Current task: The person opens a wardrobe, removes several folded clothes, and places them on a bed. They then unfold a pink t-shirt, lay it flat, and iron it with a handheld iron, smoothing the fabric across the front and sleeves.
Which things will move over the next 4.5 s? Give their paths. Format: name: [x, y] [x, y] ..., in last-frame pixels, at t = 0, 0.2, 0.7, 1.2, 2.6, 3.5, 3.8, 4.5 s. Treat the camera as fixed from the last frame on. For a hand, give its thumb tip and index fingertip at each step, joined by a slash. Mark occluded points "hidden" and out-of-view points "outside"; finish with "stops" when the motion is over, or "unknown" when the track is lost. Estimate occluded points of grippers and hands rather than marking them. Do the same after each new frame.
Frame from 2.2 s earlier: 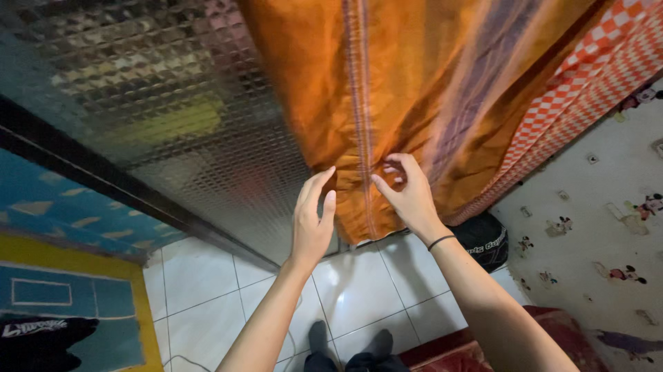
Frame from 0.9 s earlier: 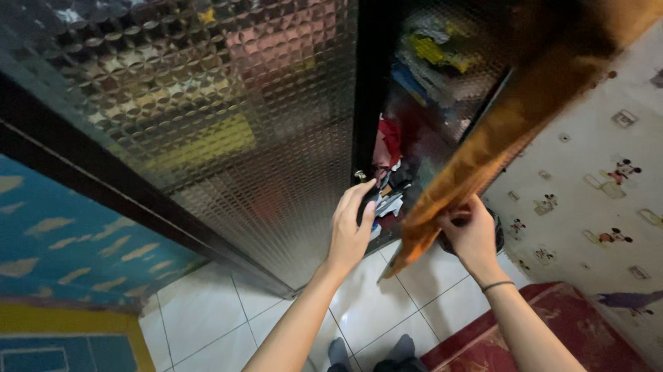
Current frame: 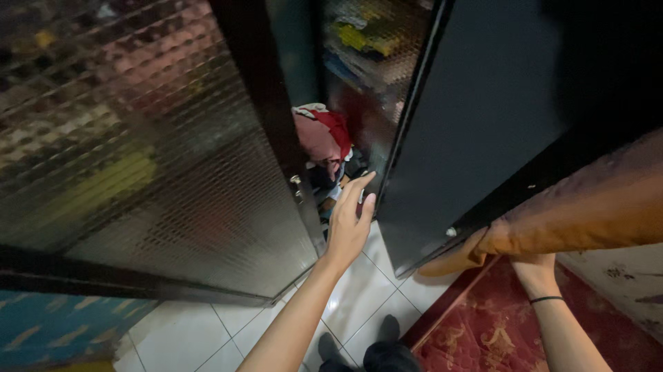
dark wardrobe door: [487, 124] [487, 126] [479, 114] [480, 112] [420, 159] stops
orange cloth with purple stripes: [575, 212] [580, 212] [595, 178] [587, 147] [648, 170] stops
bundle of pink, red and white clothes: [321, 134] [321, 134] [321, 134] [321, 134] [321, 134] [321, 134] [321, 134] [301, 86]
left hand: [371, 196]/[372, 174] [372, 195]/[373, 173] [371, 191]/[372, 169] [351, 192]/[352, 170] [298, 190]/[298, 171] [298, 142]/[286, 130] [320, 125]/[299, 112] [331, 124]/[296, 122]
right hand: [503, 233]/[517, 219] [514, 225]/[525, 215] [521, 219]/[565, 196] [488, 192]/[536, 162] [367, 142]/[390, 94] [319, 134]/[318, 108] [331, 117]/[333, 92] [332, 131]/[348, 106]

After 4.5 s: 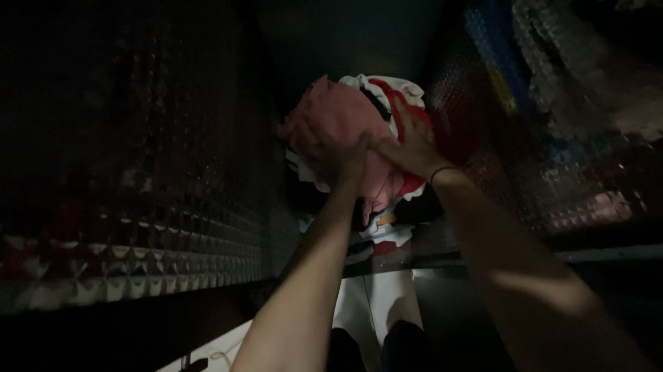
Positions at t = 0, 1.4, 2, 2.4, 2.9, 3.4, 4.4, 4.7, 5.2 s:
bundle of pink, red and white clothes: [354, 129] [347, 188] hidden hidden hidden hidden hidden hidden [606, 326]
left hand: [371, 135]/[309, 125] [373, 197]/[331, 160] [396, 274]/[337, 221] [425, 349]/[365, 299] outside outside unknown
right hand: [370, 145]/[398, 97] [384, 192]/[386, 174] [406, 256]/[411, 232] [435, 320]/[446, 295] outside outside unknown

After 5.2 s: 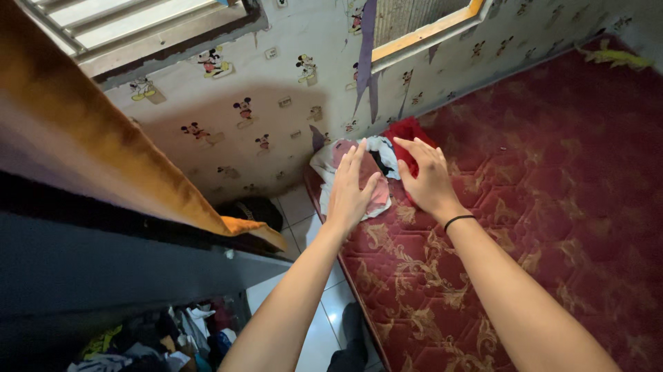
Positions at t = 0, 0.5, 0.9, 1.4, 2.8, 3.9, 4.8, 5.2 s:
bundle of striped and navy clothes: [109, 364] [109, 364] [109, 364] [109, 364] [109, 364] [109, 364] [122, 354] [130, 343]
left hand: [380, 177]/[362, 141] [374, 181]/[356, 146] [359, 191]/[338, 159] [306, 211]/[286, 184] outside outside outside outside
right hand: [400, 163]/[398, 140] [391, 170]/[388, 144] [376, 180]/[372, 153] [322, 202]/[315, 172] outside outside outside [102, 370]/[79, 371]

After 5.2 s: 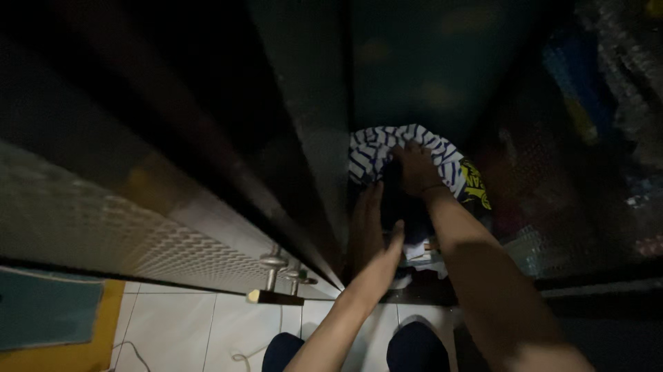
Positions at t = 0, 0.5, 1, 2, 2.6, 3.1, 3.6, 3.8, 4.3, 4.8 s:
bundle of striped and navy clothes: [399, 170] [385, 168] [386, 161] [419, 165] [414, 179] [480, 231] [585, 345] outside outside outside
left hand: [401, 226]/[377, 185] [393, 226]/[366, 189] [401, 235]/[345, 199] [386, 190]/[388, 178] [386, 224]/[377, 184] [437, 297]/[527, 241] outside outside outside outside
right hand: [395, 174]/[390, 149] [410, 182]/[407, 151] [429, 173]/[422, 149] [442, 185]/[484, 165] [482, 244]/[481, 206] [570, 330]/[593, 274] outside outside outside outside

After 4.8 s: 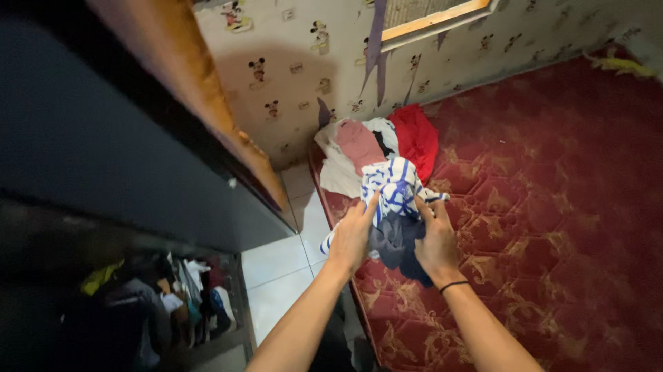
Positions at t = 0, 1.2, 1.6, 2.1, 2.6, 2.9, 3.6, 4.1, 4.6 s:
dark wardrobe door: [114, 145] [114, 145] [114, 145] [114, 145] [114, 145] [114, 145] [114, 145] [151, 159] [174, 156]
orange cloth with purple stripes: [192, 77] [192, 77] [192, 77] [192, 77] [192, 77] [192, 77] [192, 77] [248, 98] [250, 104]
bundle of striped and navy clothes: [396, 212] [439, 152] [411, 157] stops
left hand: [362, 228]/[377, 190] [427, 131]/[430, 98] [395, 146]/[398, 122] [357, 172]/[356, 145] [303, 198]/[297, 170] [269, 205]/[258, 177] [162, 252]/[147, 227] [129, 299]/[111, 277] [117, 323]/[79, 304]
right hand: [425, 237]/[416, 198] [472, 132]/[481, 122] [456, 143]/[458, 130] [413, 166]/[415, 146] [361, 179]/[360, 158] [326, 182]/[322, 160] [285, 153]/[278, 143] [269, 161]/[268, 154] [262, 182]/[254, 175]

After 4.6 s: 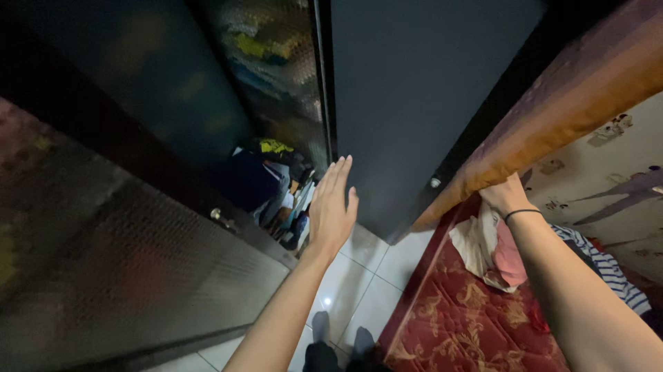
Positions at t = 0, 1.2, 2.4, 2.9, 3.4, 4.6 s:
dark wardrobe door: [420, 103] [331, 115] hidden hidden hidden hidden
orange cloth with purple stripes: [554, 114] [339, 108] [249, 123] stops
left hand: [352, 190]/[346, 157] [288, 189]/[286, 184] [321, 163]/[314, 139] [377, 167]/[377, 142] [492, 187]/[503, 160] outside
right hand: [474, 177]/[473, 167] [348, 180]/[350, 168] [336, 155]/[332, 135] [419, 160]/[419, 139] [531, 203]/[542, 179] outside

